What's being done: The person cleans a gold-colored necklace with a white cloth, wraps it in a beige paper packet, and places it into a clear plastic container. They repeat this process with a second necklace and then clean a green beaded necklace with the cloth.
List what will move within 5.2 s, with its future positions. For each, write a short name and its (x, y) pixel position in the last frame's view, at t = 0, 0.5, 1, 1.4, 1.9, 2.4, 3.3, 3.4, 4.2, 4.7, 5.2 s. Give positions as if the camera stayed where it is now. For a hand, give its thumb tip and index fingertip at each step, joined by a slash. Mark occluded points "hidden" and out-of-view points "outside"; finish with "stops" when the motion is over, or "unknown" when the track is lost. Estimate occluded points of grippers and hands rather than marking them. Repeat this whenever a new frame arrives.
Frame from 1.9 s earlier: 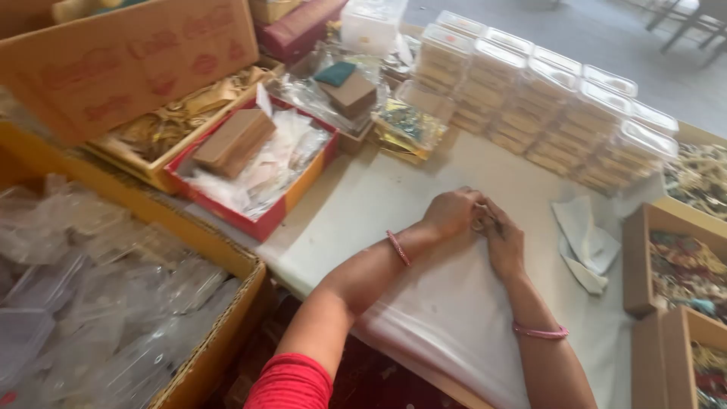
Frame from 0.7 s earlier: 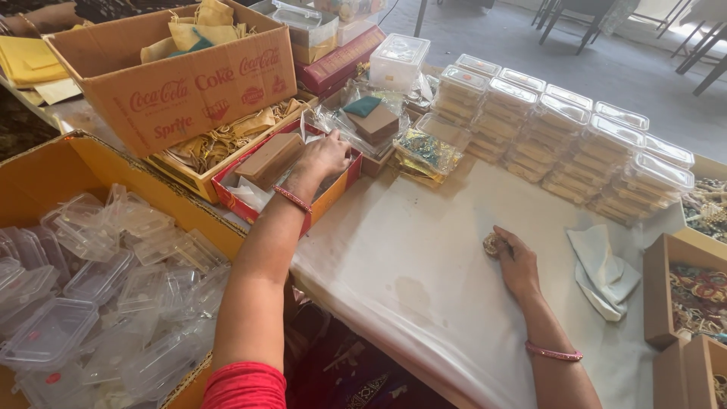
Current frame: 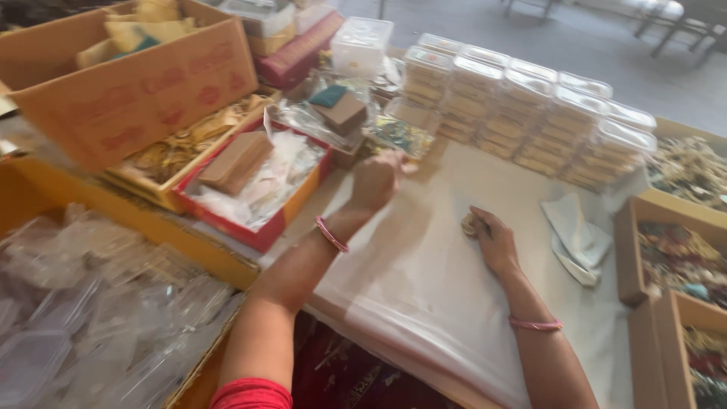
gold beaded necklace: (469, 225) (470, 229) (471, 224) (472, 220) (473, 215) (459, 217) (456, 216) (458, 216) (467, 233) (464, 224) (465, 232)
small clear plastic bag: (402, 170) (464, 207) (468, 209) (461, 219) (465, 225) (457, 219) (456, 218) (458, 218) (469, 225) (466, 216) (469, 222)
left hand: (399, 163)/(404, 161) (461, 212)/(459, 198) (468, 217)/(471, 202) (460, 238)/(477, 204) (477, 238)/(478, 218) (463, 223)/(466, 208) (471, 231)/(475, 206) (471, 231)/(480, 206) (457, 193)/(477, 200) (470, 220)/(474, 208) (465, 201)/(477, 207)
right hand: (476, 221)/(473, 209) (476, 230)/(471, 211) (475, 231)/(466, 214) (477, 237)/(461, 219) (481, 220)/(487, 215) (471, 225)/(466, 214) (461, 224)/(462, 213) (463, 226)/(471, 211) (473, 221)/(484, 219) (478, 215)/(483, 218) (481, 216)/(486, 215)

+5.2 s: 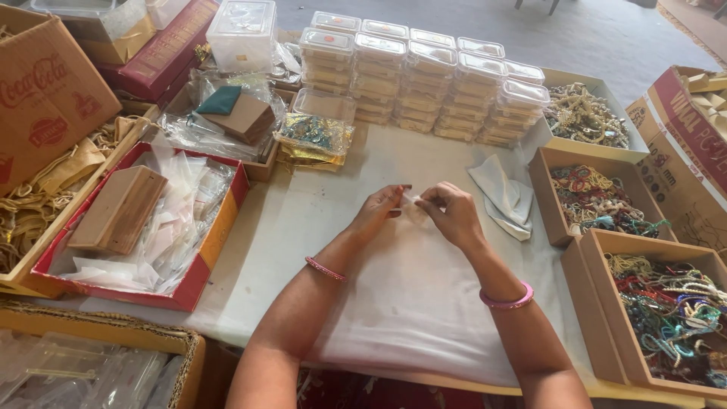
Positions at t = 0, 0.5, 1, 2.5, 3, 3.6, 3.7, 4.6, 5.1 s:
gold beaded necklace: (408, 220) (415, 212) (409, 210) (408, 218) (421, 201) (413, 213) (414, 213) (406, 216) (404, 222)
small clear plastic bag: (409, 209) (415, 207) (411, 210) (410, 217) (423, 200) (413, 213) (414, 213) (406, 216) (404, 222)
beige pouch: hidden hidden hidden (203, 147) (392, 201) (385, 186) stops
left hand: (398, 188)/(410, 189) (414, 211)/(407, 183) (378, 185)/(375, 167) (202, 138)/(199, 127) (397, 211)/(399, 206) (398, 218)/(404, 198) (401, 221)/(408, 204) (395, 223)/(401, 206) (395, 223)/(392, 215)
right hand: (420, 201)/(424, 199) (428, 195)/(430, 192) (421, 197)/(424, 185) (421, 204)/(417, 188) (437, 196)/(438, 185) (409, 218)/(415, 208) (409, 222)/(412, 217) (408, 226)/(409, 205) (406, 228)/(407, 211)

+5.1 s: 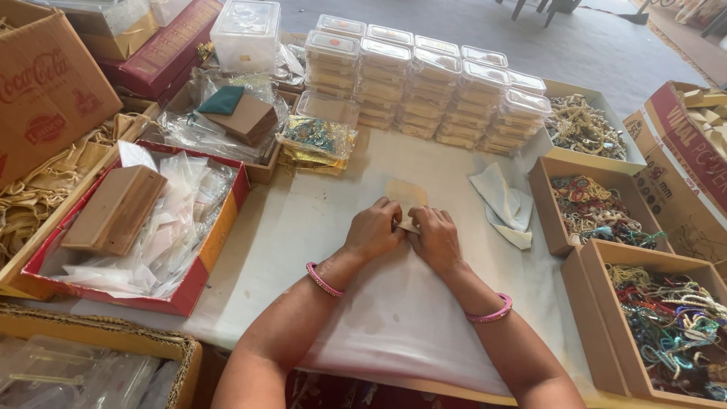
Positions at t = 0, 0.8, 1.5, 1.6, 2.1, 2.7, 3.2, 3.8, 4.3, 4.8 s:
beige pouch: (406, 197) (381, 223) (415, 223) (413, 228) (412, 220) (411, 224) (410, 223) (413, 233) (416, 241) (423, 216)
left hand: (399, 227)/(396, 218) (380, 200)/(376, 198) (386, 191)/(395, 185) (388, 195)/(397, 186) (400, 213)/(392, 200) (398, 205)/(397, 203) (392, 204)/(381, 190) (388, 222)/(390, 220) (390, 246)/(393, 228) (399, 216)/(402, 204)
right hand: (409, 231)/(412, 215) (395, 240)/(391, 215) (422, 206)/(428, 199) (417, 211)/(422, 205) (416, 210)/(419, 205) (418, 211)/(412, 195) (413, 212)/(427, 196) (414, 239)/(409, 229) (410, 250)/(409, 231) (412, 225)/(413, 205)

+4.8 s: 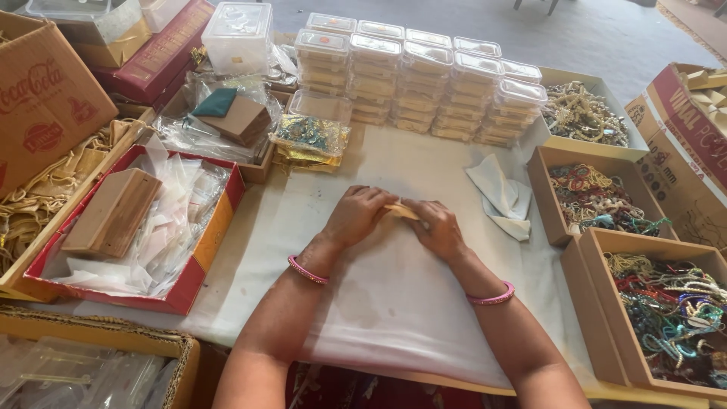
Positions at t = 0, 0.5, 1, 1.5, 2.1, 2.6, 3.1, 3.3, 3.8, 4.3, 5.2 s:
beige pouch: (401, 211) (395, 219) (393, 196) (393, 194) (403, 198) (438, 190) (402, 205) (398, 207) (397, 210) (398, 218) (396, 212)
clear plastic container: hidden hidden hidden outside outside (358, 190) (398, 189) (399, 192) (410, 202) (398, 217) (396, 210)
left hand: (392, 212)/(395, 200) (386, 198)/(394, 193) (357, 206)/(361, 188) outside outside (346, 229)/(341, 188) (398, 220)/(396, 171) (395, 225)/(394, 169) (404, 230)/(403, 172) (389, 224)/(396, 203) (386, 229)/(395, 196)
right hand: (406, 220)/(405, 200) (404, 207)/(395, 203) (404, 190)/(398, 184) (403, 187)/(400, 189) (415, 191)/(410, 187) (453, 183)/(446, 188) (416, 210)/(417, 199) (412, 210)/(408, 199) (401, 223)/(406, 220) (396, 236)/(409, 213) (394, 236)/(405, 194)

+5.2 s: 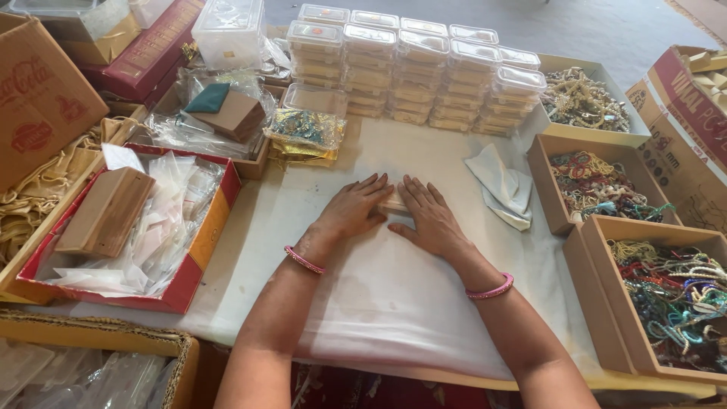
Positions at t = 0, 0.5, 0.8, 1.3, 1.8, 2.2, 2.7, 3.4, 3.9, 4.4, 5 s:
beige pouch: (393, 202) (395, 202) (395, 189) (366, 126) (361, 122) (370, 124) stops
clear plastic container: (393, 200) (395, 200) (395, 187) (366, 126) (361, 121) (370, 124) stops
gold beaded necklace: hidden hidden hidden hidden hidden hidden (596, 162) (611, 159) (582, 148) (387, 221) (359, 245)
white cloth: (501, 185) (501, 185) (501, 185) (501, 185) (501, 185) (501, 185) (501, 185) (501, 185) (501, 185) (501, 185) (356, 201)
left hand: (383, 219)/(391, 186) (383, 220)/(391, 183) (387, 218)/(386, 175) (395, 211)/(377, 175) (395, 211)/(380, 176) (392, 212)/(383, 181) (389, 210)/(382, 180) (388, 212)/(382, 181) (389, 210)/(383, 179) (354, 176)/(354, 177) (359, 241)/(356, 184)
right hand: (391, 226)/(401, 184) (394, 225)/(405, 179) (409, 200)/(402, 182) (385, 140)/(377, 123) (375, 135)/(367, 116) (394, 163)/(388, 149) (616, 173)/(615, 167) (625, 153)/(624, 154) (584, 119)/(584, 114) (456, 164)/(472, 148) (393, 215)/(373, 201)

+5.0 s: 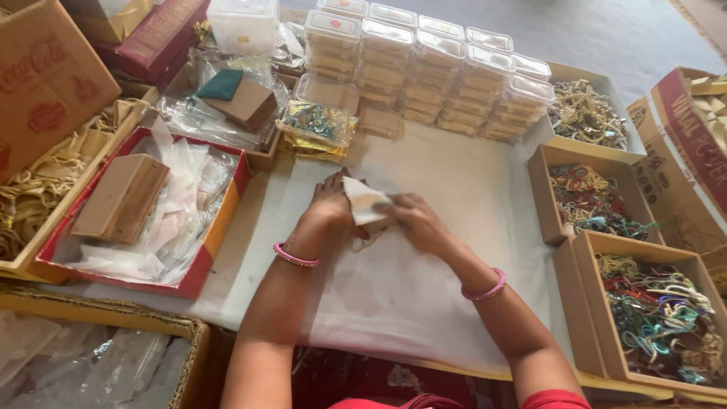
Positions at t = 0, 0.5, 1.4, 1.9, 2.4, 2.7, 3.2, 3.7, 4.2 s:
gold beaded necklace: (362, 242) (384, 226) (424, 196) (415, 196) (456, 184) (431, 191) (417, 198) (464, 191) (426, 195)
white cloth: (366, 202) (420, 167) (444, 171) (429, 171) (411, 176) (473, 170) (435, 162) (412, 178) (476, 160)
left hand: (363, 239)/(363, 182) (404, 231)/(407, 195) (405, 214)/(399, 207) (397, 213)/(395, 207) (394, 211)/(395, 194) (393, 211)/(395, 194) (396, 210)/(394, 205) (397, 207)/(397, 200) (386, 200)/(381, 201)
right hand: (399, 217)/(381, 201) (438, 199)/(426, 181) (453, 192)/(445, 182) (444, 195)/(432, 179) (414, 200)/(410, 184) (471, 188)/(468, 176) (428, 193)/(432, 177) (404, 209)/(400, 183) (462, 185)/(470, 166)

